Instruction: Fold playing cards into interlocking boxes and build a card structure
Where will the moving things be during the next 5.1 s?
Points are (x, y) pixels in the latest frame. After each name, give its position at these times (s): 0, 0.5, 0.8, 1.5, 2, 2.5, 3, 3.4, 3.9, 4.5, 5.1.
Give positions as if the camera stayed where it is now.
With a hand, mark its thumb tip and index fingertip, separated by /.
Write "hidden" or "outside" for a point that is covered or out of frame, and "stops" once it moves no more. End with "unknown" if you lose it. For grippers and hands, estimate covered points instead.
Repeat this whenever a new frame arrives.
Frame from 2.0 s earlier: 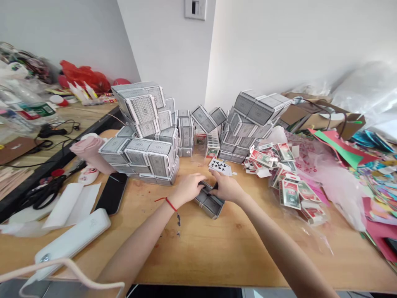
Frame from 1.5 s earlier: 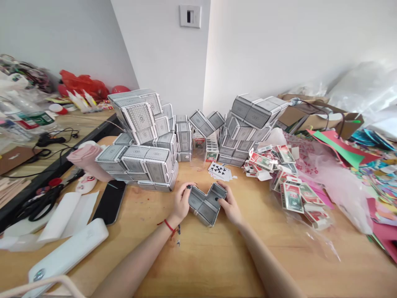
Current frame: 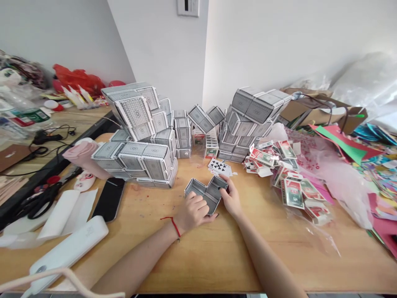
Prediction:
L-shaped box of folded playing cards: (208, 195) (207, 196) (207, 196) (207, 197) (208, 196) (206, 196) (206, 200) (214, 216) stops
left hand: (215, 216)/(202, 216) (211, 222)/(201, 209) (209, 225)/(198, 210) (208, 220)/(196, 210) (208, 221)/(194, 208) (205, 223)/(200, 208) (177, 185)/(187, 179) (189, 178)/(195, 181) (209, 172)/(208, 167) (209, 172)/(208, 174) (208, 171)/(207, 173)
right hand: (221, 190)/(219, 177) (213, 217)/(211, 209) (214, 208)/(214, 214) (218, 210)/(216, 216) (216, 211)/(219, 217) (220, 214)/(211, 209) (237, 186)/(225, 187) (231, 177)/(228, 179) (222, 176)/(226, 166) (222, 174)/(225, 165) (225, 168)/(227, 170)

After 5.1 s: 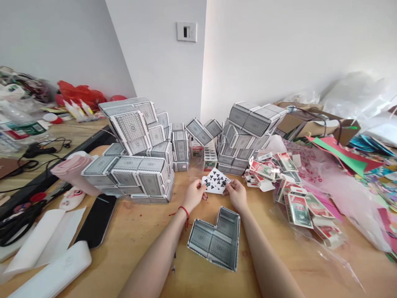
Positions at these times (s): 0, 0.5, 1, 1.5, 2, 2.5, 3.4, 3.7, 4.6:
black-suit playing card: (218, 180) (227, 175) (225, 176) (225, 177) (221, 179) (214, 182) (213, 186) stops
black-suit playing card: (210, 185) (208, 184) (208, 184) (206, 183) (206, 180) (204, 186) (204, 184) (202, 185) (201, 188)
left hand: (207, 185)/(207, 187) (201, 184)/(202, 183) (198, 184)/(199, 187) (197, 183)/(198, 184) (198, 182)/(199, 182) (203, 186)/(202, 186) (205, 188)/(204, 188) (204, 187)/(204, 190) (203, 187)/(200, 196)
right hand: (225, 182)/(227, 184) (231, 180)/(231, 181) (229, 181)/(230, 182) (226, 183)/(229, 183) (220, 186)/(223, 183) (214, 193)/(213, 190) (217, 186)/(218, 190) stops

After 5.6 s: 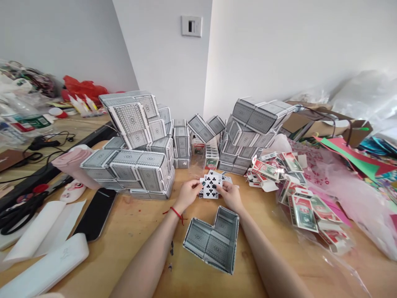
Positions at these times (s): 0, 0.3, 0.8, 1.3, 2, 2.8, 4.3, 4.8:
left hand: (204, 185)/(200, 193) (203, 185)/(200, 193) (203, 185)/(200, 192) (205, 188)/(203, 196) (208, 187)/(206, 193) (208, 187)/(203, 193) (205, 182)/(205, 188) (204, 180)/(205, 186)

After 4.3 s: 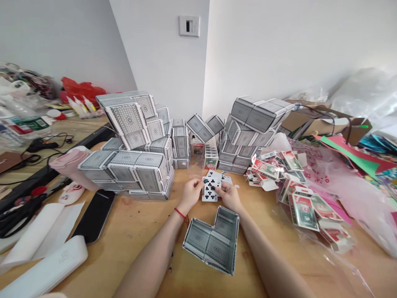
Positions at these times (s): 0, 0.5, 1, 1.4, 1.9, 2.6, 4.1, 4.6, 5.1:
black-suit playing card: (210, 190) (209, 192) (211, 188) (211, 189) (210, 190) (208, 191) (212, 184) stops
left hand: (205, 182)/(204, 188) (204, 180)/(204, 185) (208, 184)/(207, 188) (205, 183)/(207, 191) (206, 183)/(205, 187) (205, 181)/(204, 188) (207, 185)/(207, 190) (208, 185)/(209, 189) (215, 191)/(216, 193)
right hand: (214, 188)/(214, 189) (213, 190)/(213, 190) (216, 186)/(214, 184) (215, 187)/(214, 188) (214, 188)/(213, 188) (214, 189)/(213, 190) (216, 186)/(213, 189) (218, 184)/(215, 179) (221, 182)/(218, 184)

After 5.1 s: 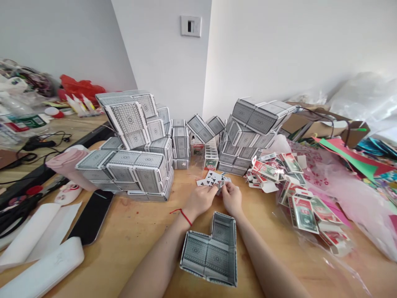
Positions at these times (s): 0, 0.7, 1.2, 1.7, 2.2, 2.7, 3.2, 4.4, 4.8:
black-suit playing card: (213, 182) (213, 182) (212, 181) (212, 182) (214, 187) (212, 187) (212, 190) (212, 193) (211, 195)
left hand: (215, 192)/(215, 195) (212, 190)/(211, 193) (209, 187)/(209, 189) (208, 184)/(208, 188) (210, 187)/(210, 191) (209, 185)/(209, 190) (207, 183)/(209, 188) (204, 186)/(208, 184) (204, 187)/(209, 188)

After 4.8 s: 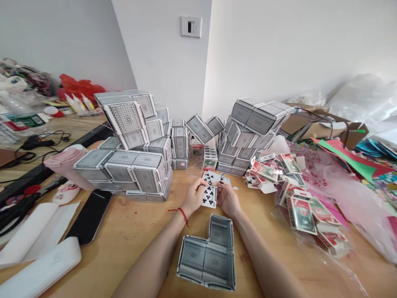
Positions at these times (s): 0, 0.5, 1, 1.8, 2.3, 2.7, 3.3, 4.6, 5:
black-suit playing card: (210, 195) (207, 197) (209, 195) (208, 195) (207, 197) (211, 181) (207, 190) (207, 185) (207, 186)
left hand: (203, 187)/(208, 189) (203, 187)/(208, 187) (212, 187)/(212, 184) (209, 184)/(209, 190) (210, 187)/(208, 195) (207, 186)/(207, 183) (202, 187)/(207, 186) stops
right hand: (218, 186)/(213, 186) (214, 189)/(213, 194) (216, 187)/(212, 188) (213, 189)/(213, 190) (210, 192)/(213, 195) (217, 185)/(220, 186) (210, 190)/(208, 194) (211, 189)/(212, 186) (212, 188)/(212, 186)

